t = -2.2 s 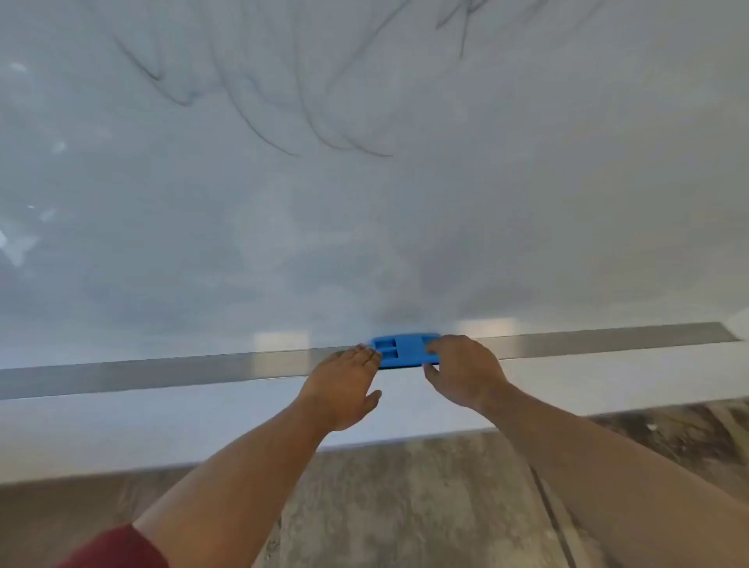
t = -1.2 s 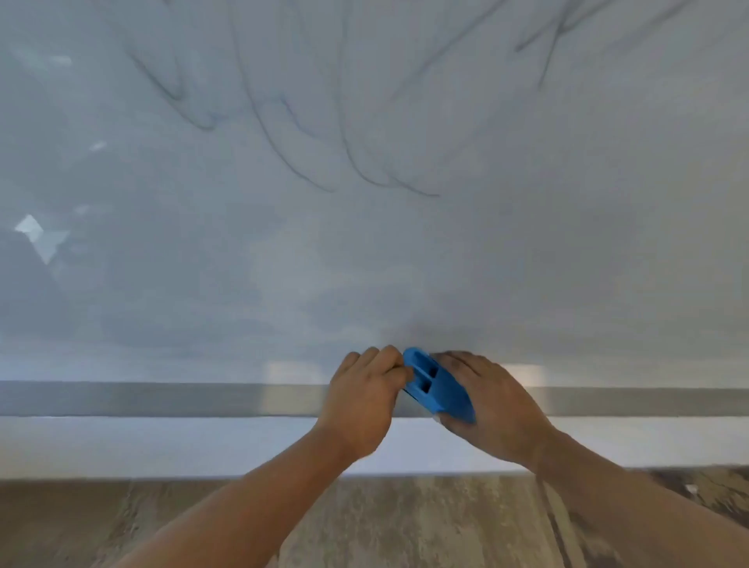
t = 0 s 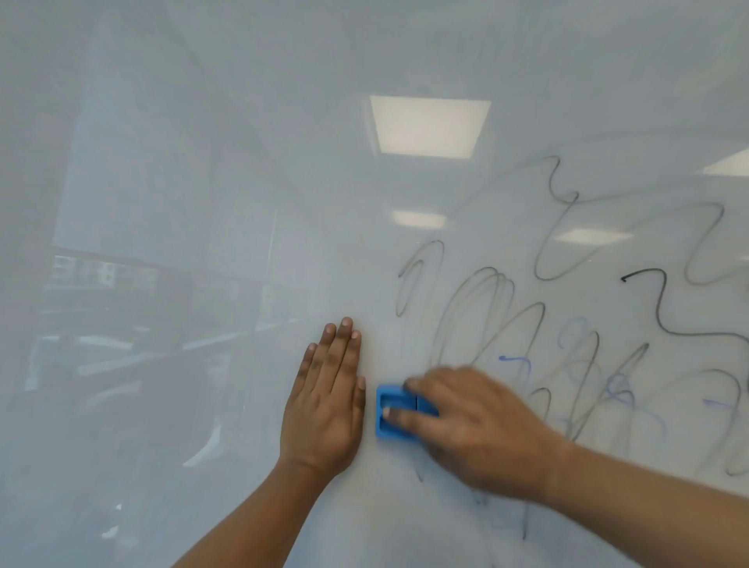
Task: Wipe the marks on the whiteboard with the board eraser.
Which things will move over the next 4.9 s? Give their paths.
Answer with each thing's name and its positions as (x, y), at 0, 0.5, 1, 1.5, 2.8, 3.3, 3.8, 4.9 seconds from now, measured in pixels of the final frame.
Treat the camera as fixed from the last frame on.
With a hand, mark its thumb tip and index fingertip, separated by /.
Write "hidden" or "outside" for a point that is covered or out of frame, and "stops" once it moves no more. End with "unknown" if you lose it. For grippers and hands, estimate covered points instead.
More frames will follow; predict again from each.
blue board eraser: (424, 416) (429, 544) (454, 379) (506, 249) (519, 562) (558, 445) (579, 228) outside
left hand: (355, 376)/(351, 329) (342, 378)/(344, 330) (345, 377)/(343, 330) (345, 378)/(343, 331) (407, 346)/(409, 299) (406, 347)/(410, 299) (413, 351)/(412, 301) (489, 332)/(483, 287)
right hand: (420, 425)/(393, 404) (417, 537)/(425, 553) (441, 394)/(429, 363) (486, 263)/(489, 223) outside/(496, 558) (541, 456)/(543, 414) (561, 237)/(563, 194) outside

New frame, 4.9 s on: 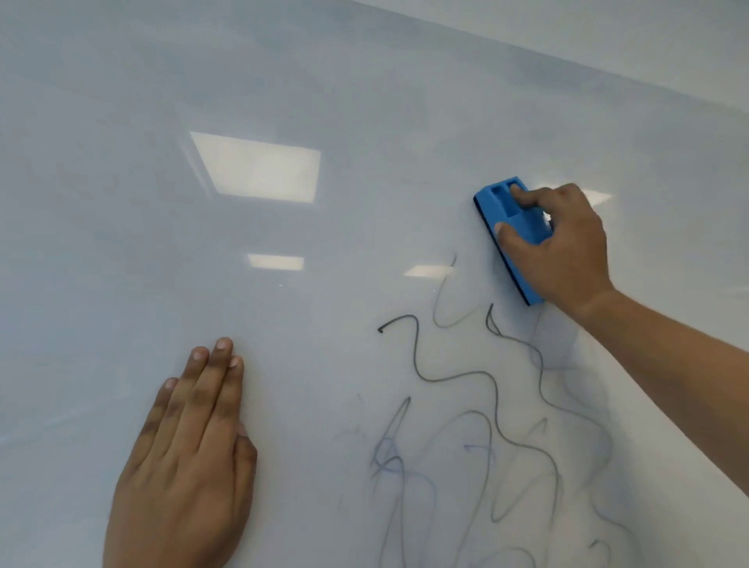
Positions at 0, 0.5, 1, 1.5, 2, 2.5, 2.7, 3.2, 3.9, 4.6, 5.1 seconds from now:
blue board eraser: (520, 238) (547, 265) (411, 330) outside outside outside (538, 445) (624, 496) (553, 451) (616, 404) (659, 510)
left hand: (230, 422)/(230, 358) (233, 420)/(229, 349) (226, 423)/(225, 351) (220, 422)/(220, 352) (218, 424)/(216, 358) (335, 513)/(340, 439) (343, 509)/(345, 440) (344, 510)/(345, 442) (350, 513)/(346, 441) (342, 512)/(348, 441) (338, 515)/(339, 446)
right hand: (494, 220)/(512, 192) (526, 250)/(543, 222) (395, 347)/(391, 300) outside outside outside (521, 465)/(534, 423) (608, 511)/(620, 475) (538, 471)/(546, 430) (603, 412)/(614, 387) (632, 514)/(652, 491)

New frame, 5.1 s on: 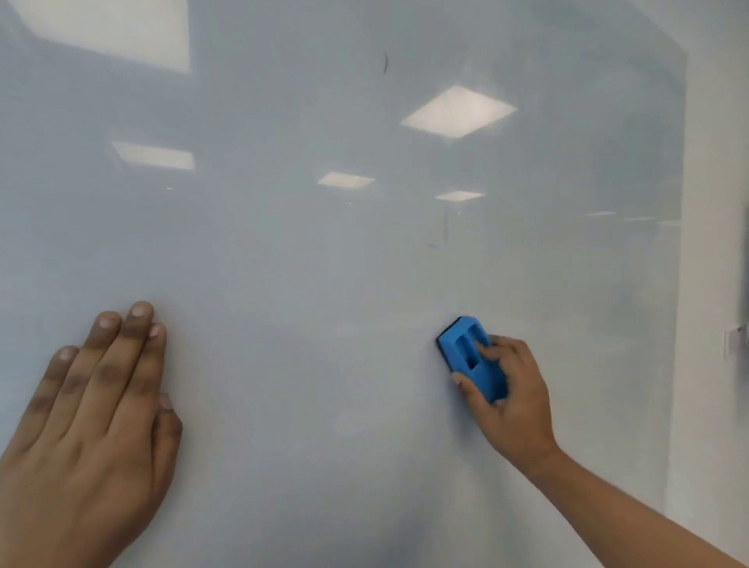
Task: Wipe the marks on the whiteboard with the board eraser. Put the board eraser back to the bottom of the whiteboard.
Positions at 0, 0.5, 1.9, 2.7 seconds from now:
blue board eraser: (475, 362) (466, 148) outside outside
left hand: (148, 396)/(144, 325) (218, 367)/(217, 300) (231, 537)/(246, 470) outside
right hand: (455, 367)/(473, 348) (453, 113)/(481, 101) outside outside

